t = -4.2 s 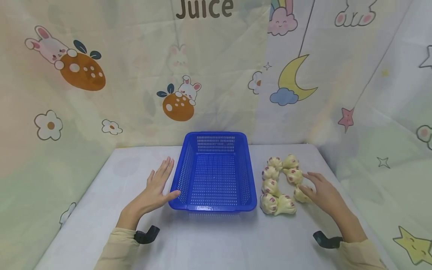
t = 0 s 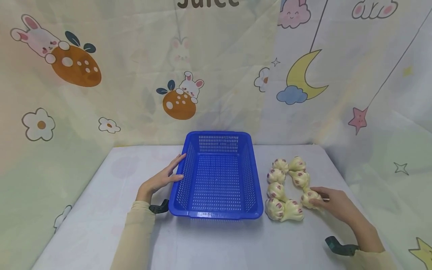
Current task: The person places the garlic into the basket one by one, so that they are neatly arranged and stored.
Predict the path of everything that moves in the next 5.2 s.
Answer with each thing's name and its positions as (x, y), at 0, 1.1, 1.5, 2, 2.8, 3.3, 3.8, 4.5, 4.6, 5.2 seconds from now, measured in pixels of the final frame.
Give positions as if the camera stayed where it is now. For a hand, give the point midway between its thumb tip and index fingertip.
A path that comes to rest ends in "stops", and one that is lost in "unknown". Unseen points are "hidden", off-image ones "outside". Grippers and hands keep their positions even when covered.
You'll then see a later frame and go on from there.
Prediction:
white garlic bulb with purple marks: (311, 199) (292, 178) (274, 170) (251, 158) (219, 144) (212, 145) (207, 153) (204, 156) stops
right hand: (313, 198) (296, 179) (277, 168) (255, 156) (222, 142) (216, 143) (210, 151) (208, 155) stops

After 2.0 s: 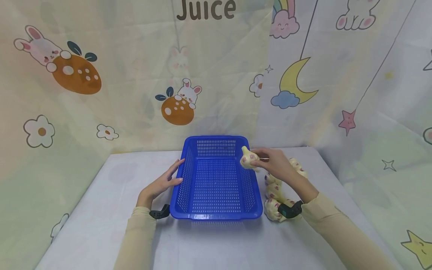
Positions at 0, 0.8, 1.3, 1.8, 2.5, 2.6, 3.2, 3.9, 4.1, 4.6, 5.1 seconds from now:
white garlic bulb with purple marks: (249, 159) (218, 147) (211, 149) (206, 156) (203, 160) stops
right hand: (252, 158) (221, 145) (214, 146) (208, 155) (206, 158) (206, 159) (204, 159) (203, 159) (203, 159) (204, 158) (205, 154)

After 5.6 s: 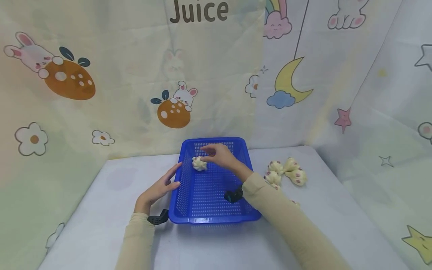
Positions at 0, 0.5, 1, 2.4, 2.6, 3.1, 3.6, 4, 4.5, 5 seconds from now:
right hand: (202, 155) (212, 165) (248, 164) (305, 172) (304, 173) (306, 176) (303, 179) stops

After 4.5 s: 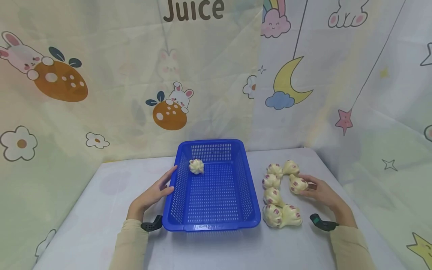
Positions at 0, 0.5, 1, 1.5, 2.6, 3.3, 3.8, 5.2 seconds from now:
white garlic bulb with purple marks: (298, 185) (298, 186) (298, 180) (294, 175) (278, 169) (260, 161) (245, 154) (214, 151)
right hand: (301, 185) (301, 185) (302, 180) (297, 175) (283, 169) (266, 160) (250, 152) (219, 150)

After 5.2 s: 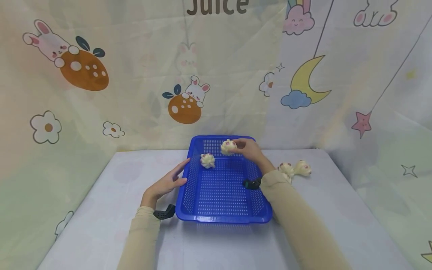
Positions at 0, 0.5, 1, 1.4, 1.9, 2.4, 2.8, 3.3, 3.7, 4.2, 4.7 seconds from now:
white garlic bulb with purple marks: (229, 147) (226, 151) (225, 155) (225, 159) (224, 162) stops
right hand: (232, 147) (230, 151) (229, 155) (229, 158) (227, 161) (228, 160) (227, 160) (227, 160) (227, 160) (226, 160) (224, 155)

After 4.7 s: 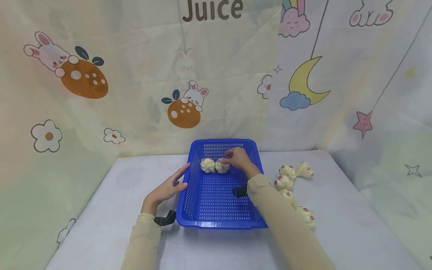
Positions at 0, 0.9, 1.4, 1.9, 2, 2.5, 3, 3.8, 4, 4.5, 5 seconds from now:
white garlic bulb with purple marks: hidden (286, 219) (286, 219) (286, 219) (286, 219) (284, 217) (284, 218) (285, 219) (286, 219) (287, 212) (285, 199)
right hand: (224, 158) (240, 159) (271, 178) (286, 205) (285, 208) (284, 213) (285, 215) (289, 218) (289, 219) (291, 213) (291, 199)

